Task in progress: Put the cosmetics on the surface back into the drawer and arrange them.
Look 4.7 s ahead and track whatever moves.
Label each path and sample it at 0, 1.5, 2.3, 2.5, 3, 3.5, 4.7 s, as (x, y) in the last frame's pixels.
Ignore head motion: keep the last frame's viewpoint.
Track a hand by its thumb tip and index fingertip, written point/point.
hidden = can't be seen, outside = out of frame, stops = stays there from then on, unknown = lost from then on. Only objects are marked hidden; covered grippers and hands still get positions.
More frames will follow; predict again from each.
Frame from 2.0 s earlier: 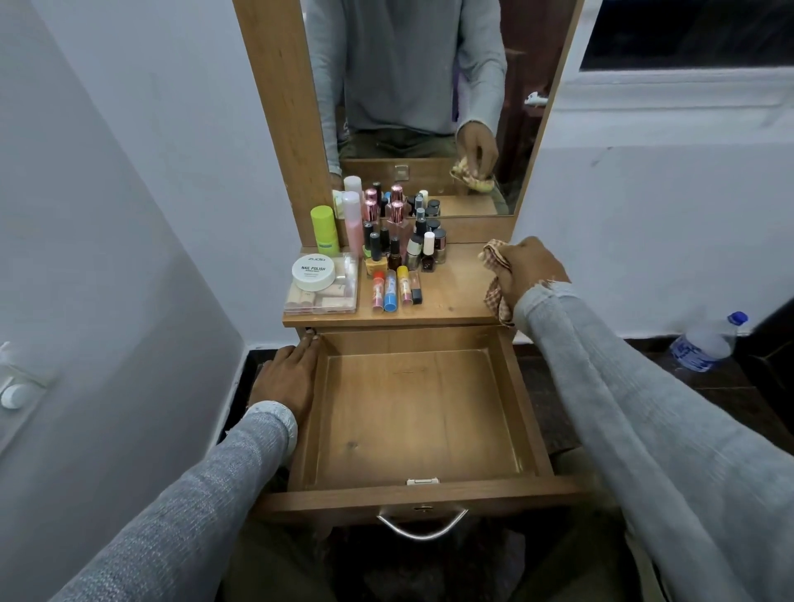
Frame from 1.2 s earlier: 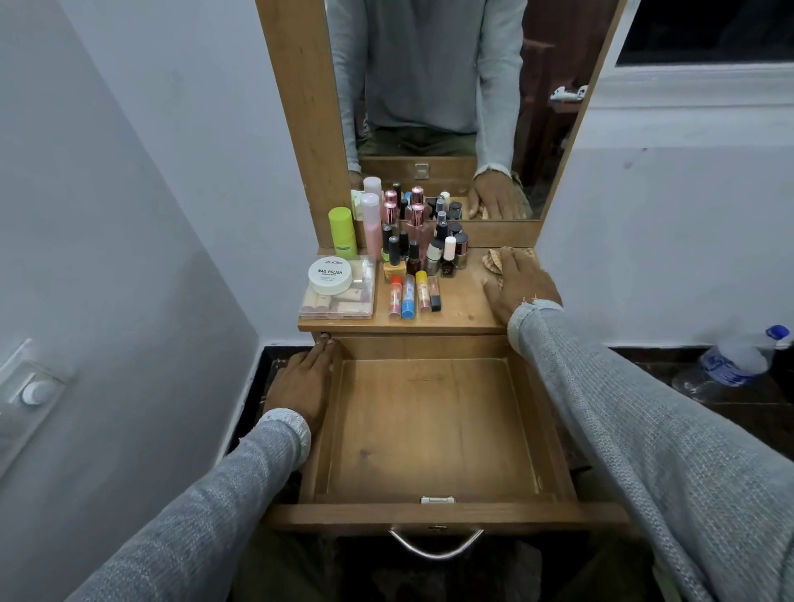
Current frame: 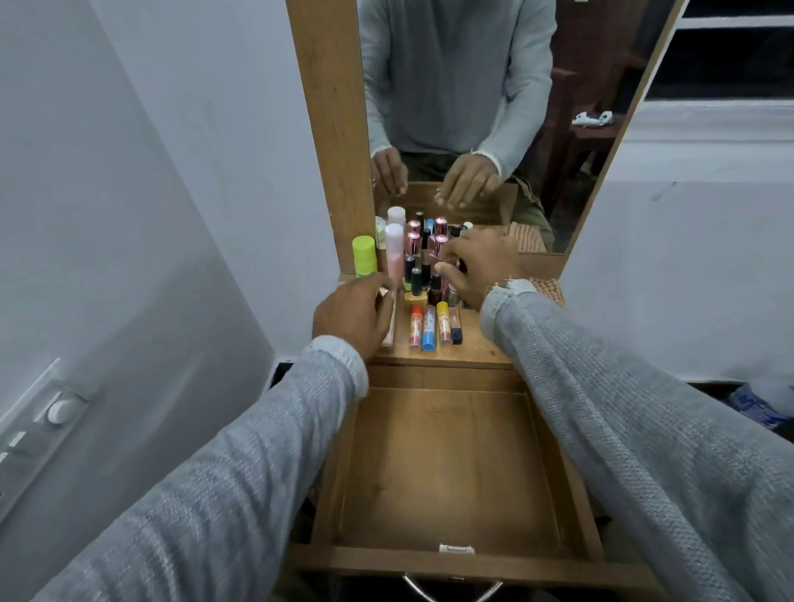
green nail polish bottle: (408, 276) (389, 389) (403, 437) (403, 437) (402, 436) (403, 437) (409, 440)
yellow nail polish bottle: (417, 290) (424, 401) (420, 426) stops
beige nail polish bottle: hidden hidden hidden hidden hidden (463, 257) (430, 411)
left hand: (389, 290)/(392, 284) (388, 369)/(383, 362) (408, 428)/(400, 416) (406, 433)/(400, 420) (404, 431)/(402, 414) (404, 433)/(400, 419) (392, 440)/(398, 422)
right hand: (437, 261)/(441, 257) (420, 383)/(429, 380) (408, 409)/(425, 404) (437, 338)/(442, 346) (458, 250)/(475, 266) (456, 223)/(471, 237) (416, 389)/(433, 408)

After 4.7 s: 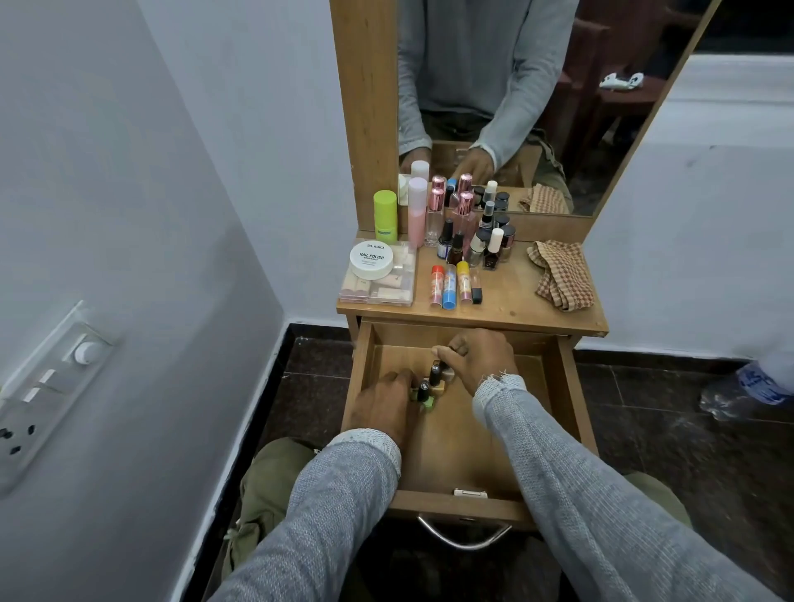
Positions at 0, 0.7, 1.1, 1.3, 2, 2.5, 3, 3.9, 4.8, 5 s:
green nail polish bottle: (424, 396) (424, 397) (423, 395) (410, 394) (382, 369) stops
yellow nail polish bottle: (435, 379) (435, 379) (429, 380) (412, 378) (383, 351) stops
beige nail polish bottle: (447, 369) (445, 367) (434, 365) (416, 362) (387, 337) (388, 333) stops
left hand: (408, 396)/(414, 379) (392, 390)/(400, 359) (364, 372)/(373, 357) (354, 376)/(363, 355) (359, 369)/(361, 351) (358, 374)/(364, 344) (360, 370)/(362, 349) (356, 373)/(362, 349) (388, 352)/(376, 342) (375, 353)/(374, 343)
right hand: (435, 347)/(450, 366) (461, 384)/(467, 373) (420, 415)/(433, 376) (400, 411)/(416, 371) (379, 385)/(384, 358) (374, 379)/(396, 338) (376, 377)/(396, 343) (414, 371)/(415, 355) (467, 300)/(467, 300) (469, 304)/(470, 302)

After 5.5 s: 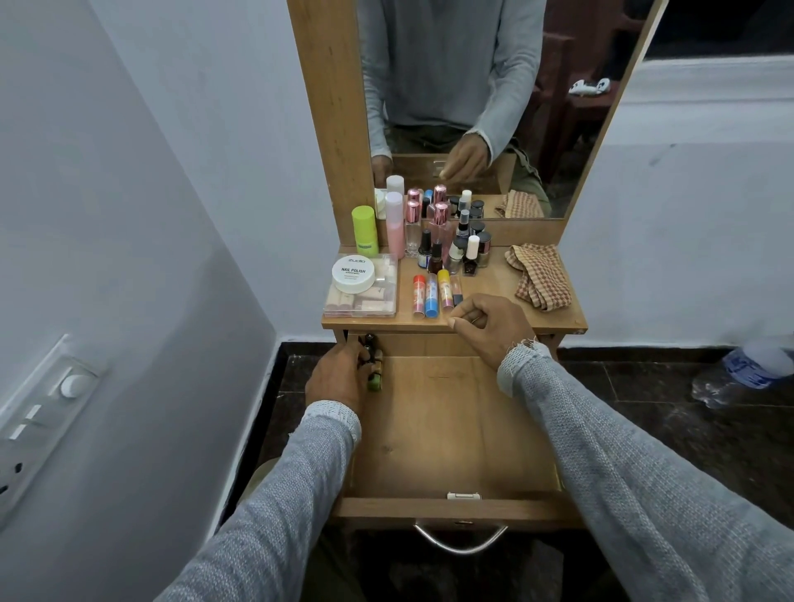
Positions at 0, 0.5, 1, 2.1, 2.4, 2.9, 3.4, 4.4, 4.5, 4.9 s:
dark red nail polish bottle: (435, 259) (435, 259) (435, 262) (423, 362) (417, 392) (412, 399) stops
lavender nail polish bottle: (424, 252) (424, 252) (424, 252) (424, 252) (424, 252) (423, 248) (422, 244) (426, 393) stops
left hand: (368, 363)/(362, 355) (376, 346)/(371, 346) (385, 303)/(383, 300) (420, 352)/(419, 348) (423, 392)/(420, 384) (416, 398)/(415, 388) (417, 398)/(415, 389) (414, 403)/(415, 394) stops
right hand: (452, 319)/(453, 320) (452, 286)/(453, 284) (437, 242)/(437, 231) (420, 348)/(425, 342) (417, 349)/(421, 349) unknown

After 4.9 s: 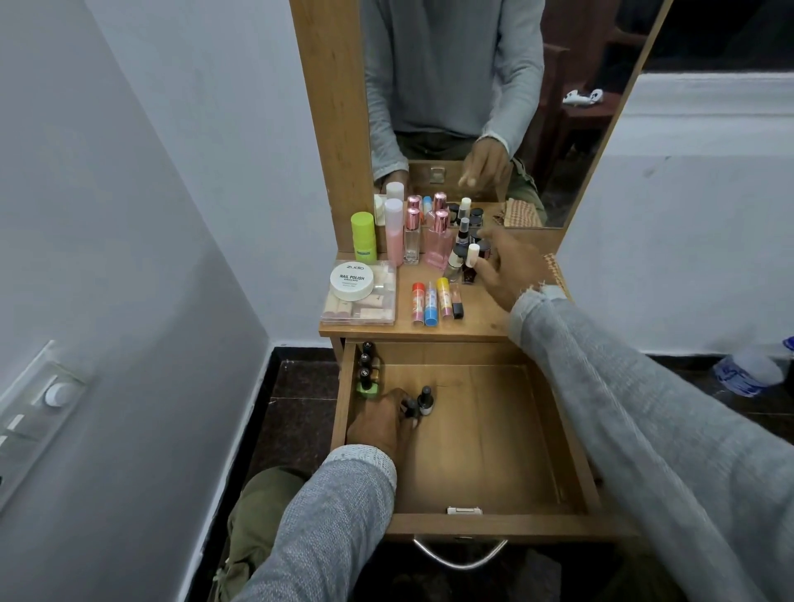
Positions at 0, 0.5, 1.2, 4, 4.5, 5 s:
dark red nail polish bottle: (408, 408) (408, 410) (411, 420) (394, 412) (386, 397) (384, 389)
lavender nail polish bottle: (426, 401) (426, 401) (426, 401) (400, 390) (393, 377) (388, 371)
white-capped dark nail polish: (471, 263) (477, 267) (393, 388) (395, 374) (393, 361) (388, 356)
left hand: (411, 415)/(414, 403) (408, 418)/(410, 402) (402, 435)/(387, 415) unknown
right hand: (477, 259)/(479, 235) (484, 261)/(484, 249) (402, 377)/(394, 369) (411, 407)/(405, 407) (402, 381)/(403, 378) (396, 377)/(395, 375)

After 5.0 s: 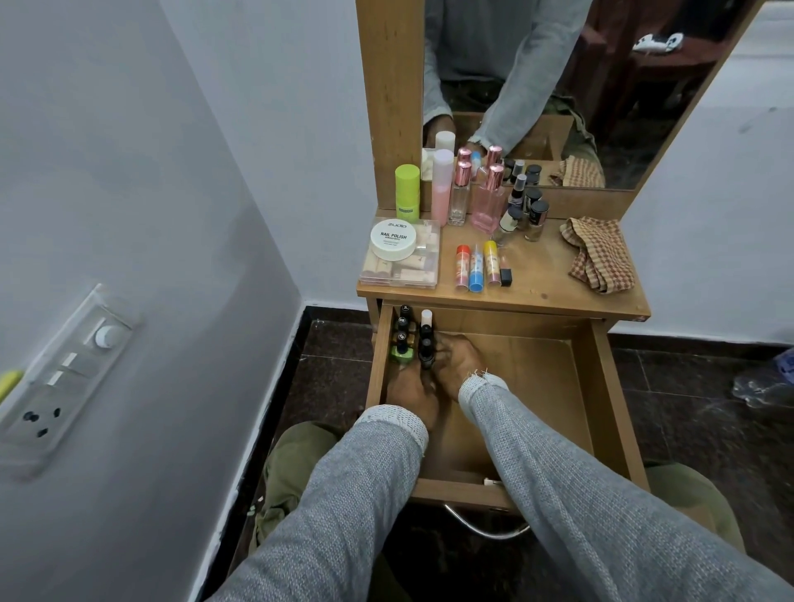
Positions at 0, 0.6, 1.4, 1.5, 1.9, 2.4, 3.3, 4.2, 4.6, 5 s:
blue lip balm tube: (476, 269) (476, 269) (476, 269) (476, 269) (476, 269) (481, 282) (469, 384) (466, 398) stops
red lip balm tube: (463, 266) (463, 266) (463, 266) (463, 266) (463, 266) (463, 266) (463, 266) (457, 280) (455, 371) (454, 386)
left hand: (425, 378)/(427, 359) (421, 378)/(425, 365) (425, 376)/(425, 366) (429, 378)/(426, 365) (446, 370)/(451, 366) (452, 363)/(463, 362) (451, 381)/(452, 383) (436, 401)/(438, 391) (434, 398)/(442, 394) (441, 399)/(442, 390)
right hand: (433, 343)/(433, 341) (432, 353)/(431, 348) (438, 358)/(427, 359) (449, 359)/(439, 351) (469, 299)/(472, 262) (473, 306)/(482, 275) (489, 336)/(489, 332) (460, 315)/(448, 287) (458, 380)/(457, 365) (450, 385)/(452, 381)

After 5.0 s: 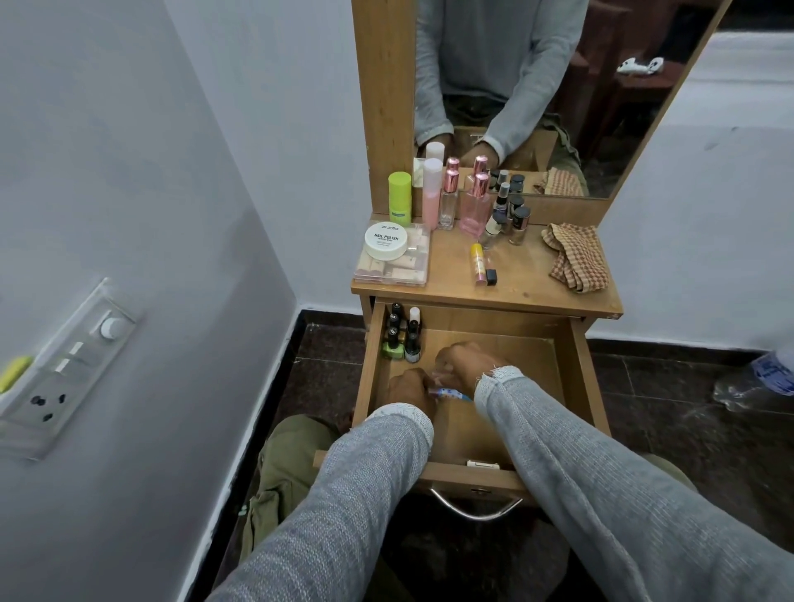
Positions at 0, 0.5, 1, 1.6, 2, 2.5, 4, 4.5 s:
blue lip balm tube: (449, 393) (454, 396) (455, 396) (455, 394) (454, 394) (453, 393) (445, 353) (444, 353)
red lip balm tube: (440, 379) (452, 382) (452, 382) (452, 382) (452, 382) (451, 381) (445, 343) (445, 343)
yellow lip balm tube: (478, 263) (478, 263) (471, 282) (445, 349) (445, 367) (446, 369) (446, 333) (445, 333)
left hand: (429, 393)/(430, 384) (433, 395)/(421, 383) (428, 394)/(421, 381) (423, 390)/(421, 383) (423, 393)/(421, 383) (420, 391)/(420, 381) (442, 392)/(435, 356) (444, 393)/(437, 355)
right hand: (438, 379)/(439, 376) (466, 316)/(464, 315) (466, 311)/(468, 279) (446, 361)/(444, 344) (449, 368)/(441, 361) (462, 395)/(450, 365) (470, 362)/(476, 350) (470, 357)/(474, 342)

